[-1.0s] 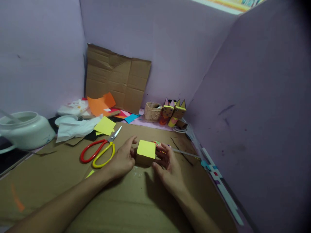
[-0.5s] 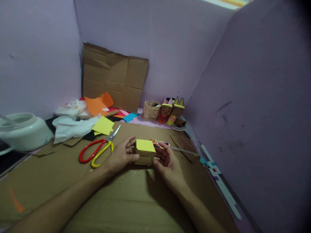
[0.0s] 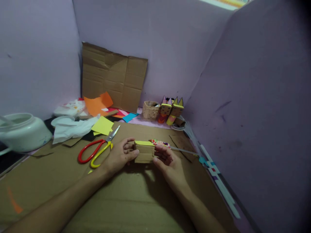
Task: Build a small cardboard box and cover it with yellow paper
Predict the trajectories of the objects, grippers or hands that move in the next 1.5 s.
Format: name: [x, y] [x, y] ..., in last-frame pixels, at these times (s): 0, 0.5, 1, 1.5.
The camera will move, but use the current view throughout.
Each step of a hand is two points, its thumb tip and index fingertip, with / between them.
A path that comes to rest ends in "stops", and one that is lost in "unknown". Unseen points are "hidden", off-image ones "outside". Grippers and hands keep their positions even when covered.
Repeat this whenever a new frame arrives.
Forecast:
small cardboard box with yellow top: [144, 151] [146, 149] [146, 147] [151, 171]
left hand: [141, 151]/[135, 140] [141, 156]/[137, 137] [128, 155]/[139, 148] [127, 162]/[148, 164]
right hand: [152, 159]/[155, 149] [153, 159]/[157, 151] [155, 162]/[160, 160] [170, 171]/[163, 144]

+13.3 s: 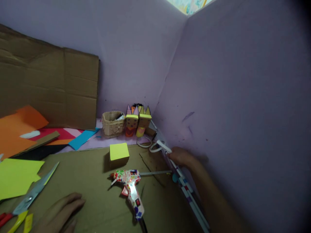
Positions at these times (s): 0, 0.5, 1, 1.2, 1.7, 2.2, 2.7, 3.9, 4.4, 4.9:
bunch of white markers: [170, 157] [176, 165] [148, 176] [114, 203] [117, 207] [119, 198] [103, 222] [118, 109] [112, 115] [112, 115]
thin white tape roll: [156, 147] [155, 153] [119, 162] [72, 212] [43, 203] [72, 213] [77, 212] hidden hidden hidden
right hand: [169, 156]/[170, 161] [171, 165]/[174, 170] [141, 182]/[143, 186] [100, 220]/[103, 221] [106, 217]/[102, 221] [110, 201]/[103, 202] outside [110, 108]/[114, 110] [131, 117]/[130, 119] [171, 165]/[171, 165]

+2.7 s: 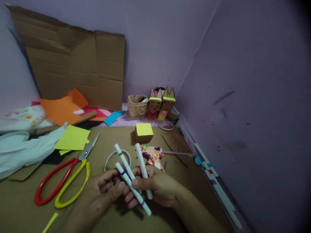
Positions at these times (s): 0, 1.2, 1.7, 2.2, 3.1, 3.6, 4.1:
bunch of white markers: [135, 177] [141, 91] [135, 98] stops
thin white tape roll: [118, 165] hidden hidden hidden [116, 150] stops
small tapered cardboard scrap: [173, 142] [173, 142] [173, 142] [173, 142] [173, 142] [175, 138] [188, 125]
right hand: [131, 185]/[126, 183] [135, 90]/[138, 92] [157, 96]/[156, 98] [199, 143]/[197, 145] [213, 109]/[209, 110] [181, 132]/[183, 132] [190, 127]/[187, 131]

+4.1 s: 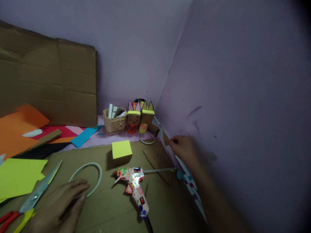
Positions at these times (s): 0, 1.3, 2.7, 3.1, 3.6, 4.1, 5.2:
small tapered cardboard scrap: [167, 140] outside outside outside [87, 227] outside outside
long creased cardboard strip: [43, 140] [43, 140] [12, 103] [70, 202] [93, 176] [69, 191] [68, 196]
left hand: [83, 198]/[84, 190] outside outside/[0, 108] outside outside/[57, 211] outside outside
right hand: [169, 141]/[167, 145] outside outside outside outside outside outside

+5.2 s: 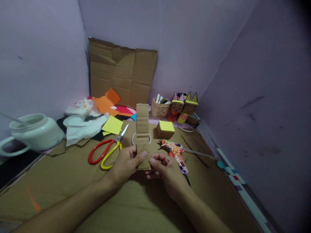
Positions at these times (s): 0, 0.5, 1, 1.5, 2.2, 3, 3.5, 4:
small tapered cardboard scrap: [145, 159] [149, 168] stops
long creased cardboard strip: [142, 134] [154, 141] [155, 141] [154, 140] [154, 141] [156, 141] stops
left hand: [151, 153]/[147, 156] [158, 165]/[155, 167] [157, 170]/[154, 174] [156, 170]/[152, 172] [156, 167]/[149, 173] [153, 165]/[147, 172] [152, 162]/[144, 171] [151, 163]/[145, 173]
right hand: [147, 159]/[150, 160] [150, 157]/[154, 163] stops

